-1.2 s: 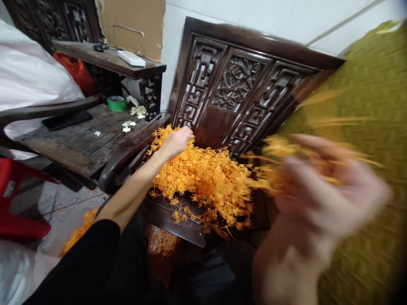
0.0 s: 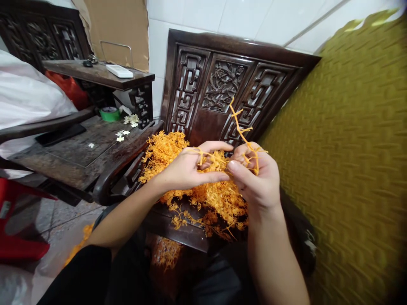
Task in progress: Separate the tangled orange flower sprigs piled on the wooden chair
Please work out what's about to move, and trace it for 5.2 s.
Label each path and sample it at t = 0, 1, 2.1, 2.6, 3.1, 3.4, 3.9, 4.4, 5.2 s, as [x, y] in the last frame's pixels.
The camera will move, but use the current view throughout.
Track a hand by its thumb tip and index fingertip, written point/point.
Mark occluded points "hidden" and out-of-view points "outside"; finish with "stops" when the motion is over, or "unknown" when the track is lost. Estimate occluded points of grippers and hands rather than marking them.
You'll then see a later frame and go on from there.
orange flower sprig: [245, 142] [228, 142] [223, 143] [224, 147] [216, 146] [250, 145] [252, 135] [256, 132] hidden
left hand: [226, 174]/[226, 149] [215, 150]/[221, 160] [225, 171]/[219, 174] [222, 170]/[210, 181] [211, 160]/[204, 172] [229, 187]/[218, 199] [212, 146]/[216, 148] [202, 133]/[205, 143] [204, 145]/[207, 145]
right hand: [228, 161]/[232, 161] [213, 158]/[216, 156] [213, 161]/[222, 170] [216, 157]/[221, 164] [209, 149]/[215, 160] [240, 140]/[243, 152] [247, 140]/[241, 148] [248, 136]/[240, 143] [243, 141]/[267, 130]

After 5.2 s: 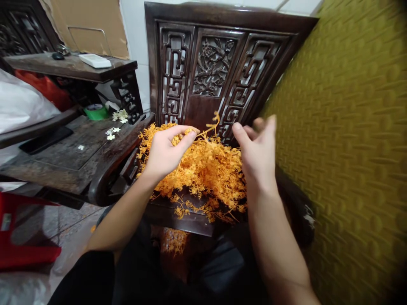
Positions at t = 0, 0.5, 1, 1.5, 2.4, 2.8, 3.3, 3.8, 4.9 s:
orange flower sprig: [205, 132] [189, 158] [215, 136] [222, 122] [217, 123] [213, 123] [209, 125] [206, 127] [242, 124]
left hand: [195, 133]/[198, 133] [195, 126]/[198, 128] [218, 164]/[211, 131] [207, 149]/[202, 156] [181, 137]/[191, 123] [192, 136]/[196, 139] [202, 142]/[199, 142] [209, 148]/[200, 153] [219, 171]/[212, 186]
right hand: [236, 124]/[261, 109] [200, 150]/[194, 147] [206, 142]/[205, 146] [210, 140]/[211, 140] [213, 133]/[209, 139] [211, 135]/[207, 132] [210, 137]/[204, 130] [208, 142]/[202, 135] [238, 124]/[239, 129]

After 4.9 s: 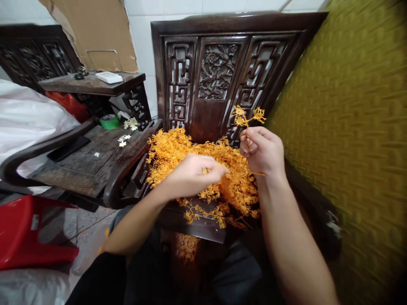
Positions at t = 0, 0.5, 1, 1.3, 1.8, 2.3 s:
orange flower sprig: [248, 125] [220, 133] [208, 142] [203, 144] [205, 151] [209, 148]
left hand: [226, 174]/[219, 189] [198, 143]/[205, 134] [211, 149]/[205, 154] [220, 154]/[207, 157] [211, 154]/[199, 163] [212, 151]/[205, 162]
right hand: [243, 126]/[245, 131] [223, 140]/[223, 131] [214, 143]/[215, 142] [212, 150]/[213, 149] [209, 148]/[211, 152] [213, 141]/[212, 150]

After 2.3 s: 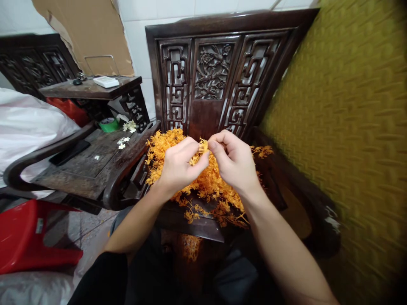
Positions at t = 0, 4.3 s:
left hand: [206, 150]/[199, 161] [217, 231]/[221, 229]
right hand: [206, 140]/[206, 149] [238, 211]/[237, 196]

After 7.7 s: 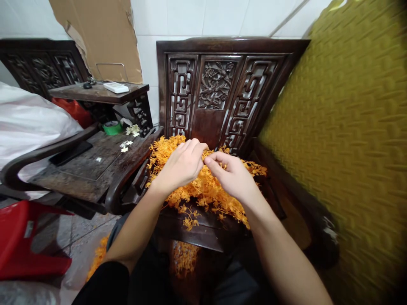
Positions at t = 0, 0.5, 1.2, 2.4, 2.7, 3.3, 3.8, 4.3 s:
orange flower sprig: [207, 156] [206, 157] [220, 160] [235, 152] [238, 150] [221, 150] [218, 155] [214, 151]
left hand: [202, 156]/[207, 150] [195, 153]/[200, 156] [206, 140]/[207, 147] [209, 162]/[199, 171] [206, 147]/[212, 144] [222, 155]/[216, 157] [221, 154]/[211, 162] [213, 148]/[206, 150]
right hand: [203, 158]/[206, 167] [207, 160]/[208, 172] [219, 152]/[214, 145] unknown

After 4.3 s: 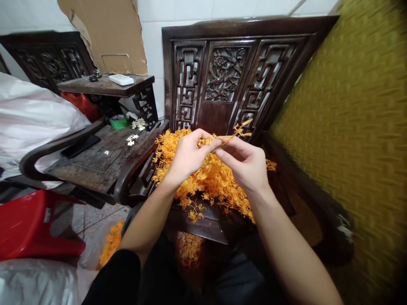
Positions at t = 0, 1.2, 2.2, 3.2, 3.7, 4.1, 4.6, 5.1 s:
orange flower sprig: [221, 143] [252, 142] [251, 136] [218, 142] [248, 137] [226, 135] hidden hidden
left hand: [221, 140]/[213, 142] [199, 125]/[197, 133] [223, 141]/[222, 147] [205, 160]/[202, 163] [197, 145]/[203, 138] [204, 149]/[208, 145] [196, 152]/[197, 151] [213, 153]/[209, 148]
right hand: [216, 151]/[216, 142] [242, 139]/[249, 138] [236, 145]/[245, 135] [214, 154]/[220, 154] [220, 144]/[221, 150] [213, 151]/[211, 152] [246, 141]/[272, 118] [210, 148]/[213, 153]

